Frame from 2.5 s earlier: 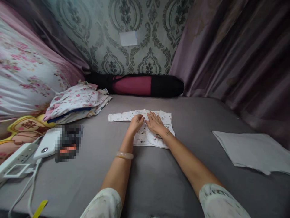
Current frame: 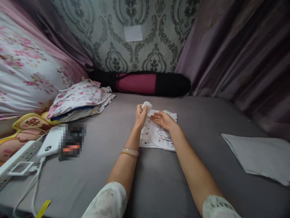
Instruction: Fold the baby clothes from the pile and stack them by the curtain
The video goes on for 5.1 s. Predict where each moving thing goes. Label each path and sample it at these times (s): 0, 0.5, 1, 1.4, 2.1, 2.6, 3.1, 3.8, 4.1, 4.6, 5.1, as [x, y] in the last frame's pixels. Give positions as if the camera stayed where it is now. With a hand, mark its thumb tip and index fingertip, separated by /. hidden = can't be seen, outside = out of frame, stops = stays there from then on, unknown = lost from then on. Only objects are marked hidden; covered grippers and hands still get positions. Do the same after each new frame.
left hand: [147, 106]/[146, 107] [136, 111]/[139, 109] [142, 119]/[145, 112] [146, 116]/[150, 110] [150, 116]/[146, 111] [150, 116]/[144, 111] [151, 117]/[147, 111] [155, 119]/[154, 114] [154, 119]/[153, 114] [153, 124]/[153, 117] [156, 138]/[156, 128]
right hand: [160, 110]/[153, 113] [157, 114]/[155, 113] [164, 115]/[164, 114] [161, 115]/[160, 110] [154, 118]/[157, 111] [158, 116]/[162, 111] [166, 115]/[172, 112] [157, 119]/[156, 114] [156, 119]/[156, 113] [159, 128]/[158, 119] [157, 140]/[155, 131]

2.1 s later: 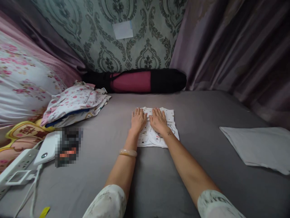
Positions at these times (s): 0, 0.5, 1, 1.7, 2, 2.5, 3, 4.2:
left hand: [146, 114]/[142, 110] [146, 114]/[141, 110] [147, 115]/[143, 110] [151, 117]/[150, 113] [150, 117]/[150, 112] [149, 123]/[149, 115] [153, 136]/[152, 126] [135, 140]/[136, 137]
right hand: [150, 116]/[153, 109] [154, 114]/[158, 109] [162, 112]/[168, 109] [153, 117]/[153, 112] [153, 117]/[152, 111] [156, 126]/[154, 117] [154, 139]/[152, 129] [179, 141]/[171, 139]

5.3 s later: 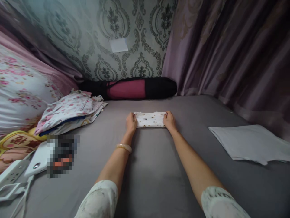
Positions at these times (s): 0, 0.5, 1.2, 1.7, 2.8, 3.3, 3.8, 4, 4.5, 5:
left hand: [134, 115]/[135, 115] [135, 114]/[134, 117] [143, 114]/[144, 113] [148, 119]/[146, 115] [144, 118]/[141, 114] [139, 117]/[135, 113] [136, 115]/[135, 112] [136, 116]/[137, 113] [135, 117]/[136, 114] [131, 115]/[133, 112]
right hand: [166, 115]/[164, 113] [166, 115]/[166, 112] [152, 115]/[151, 111] [149, 121]/[147, 115] [152, 119]/[152, 115] [158, 117]/[162, 113] [158, 116]/[161, 112] [157, 118]/[160, 113] [148, 118]/[148, 113] [141, 119]/[142, 114]

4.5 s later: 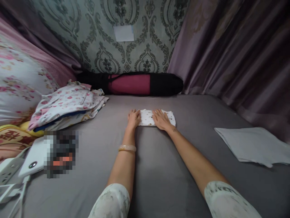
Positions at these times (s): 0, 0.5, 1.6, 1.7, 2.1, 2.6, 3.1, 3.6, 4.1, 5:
white patterned baby shirt: [153, 118] [153, 118] [153, 118] [153, 118] [153, 118] [153, 118] [153, 118] [154, 118] [156, 117] [159, 137]
left hand: [139, 114]/[141, 111] [136, 112]/[137, 108] [133, 110]/[134, 108] [134, 110]/[135, 107] [147, 111]/[148, 109] [150, 113]/[146, 109] [148, 114]/[144, 110] [143, 112]/[143, 111] [143, 111]/[143, 109] [137, 146]/[146, 143]
right hand: [154, 115]/[153, 111] [146, 117]/[147, 111] [134, 119]/[135, 111] [134, 119]/[135, 111] [154, 113]/[157, 109] [160, 114]/[163, 109] [162, 115]/[164, 111] [165, 112]/[164, 111] unknown

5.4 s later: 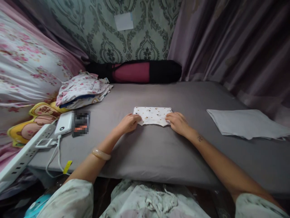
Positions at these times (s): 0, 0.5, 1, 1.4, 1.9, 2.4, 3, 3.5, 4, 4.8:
left hand: [135, 122]/[144, 119] [150, 115]/[149, 108] [151, 114]/[150, 108] [151, 115]/[149, 108] [146, 114]/[143, 108] [139, 113]/[138, 108] [136, 114]/[134, 110] [133, 111]/[133, 109] [129, 110]/[131, 109] [138, 114]/[139, 108]
right hand: [171, 121]/[163, 119] [152, 115]/[151, 108] [154, 114]/[153, 107] [154, 115]/[154, 108] [159, 114]/[159, 107] [162, 113]/[163, 107] [151, 113]/[152, 106] [143, 113]/[144, 107] [134, 112]/[136, 106] [150, 112]/[152, 106]

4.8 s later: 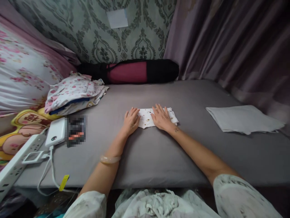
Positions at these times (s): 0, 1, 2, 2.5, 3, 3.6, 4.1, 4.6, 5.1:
white patterned baby shirt: [155, 117] [155, 117] [154, 117] [173, 114] [234, 113] [252, 114] [250, 117] [246, 119] [244, 119]
left hand: [139, 116]/[139, 110] [142, 120]/[142, 114] [140, 116]/[136, 119] [160, 106]/[157, 106] [213, 108]/[212, 108] [235, 113]/[232, 112] [232, 117]/[226, 110] [231, 118]/[228, 114] [211, 122]/[209, 118]
right hand: [151, 114]/[152, 107] [161, 116]/[163, 109] [168, 115]/[173, 118] [191, 114]/[192, 116] [262, 112]/[261, 112] [284, 108]/[278, 108] [281, 110]/[280, 108] [279, 115]/[280, 113] [250, 109]/[248, 110]

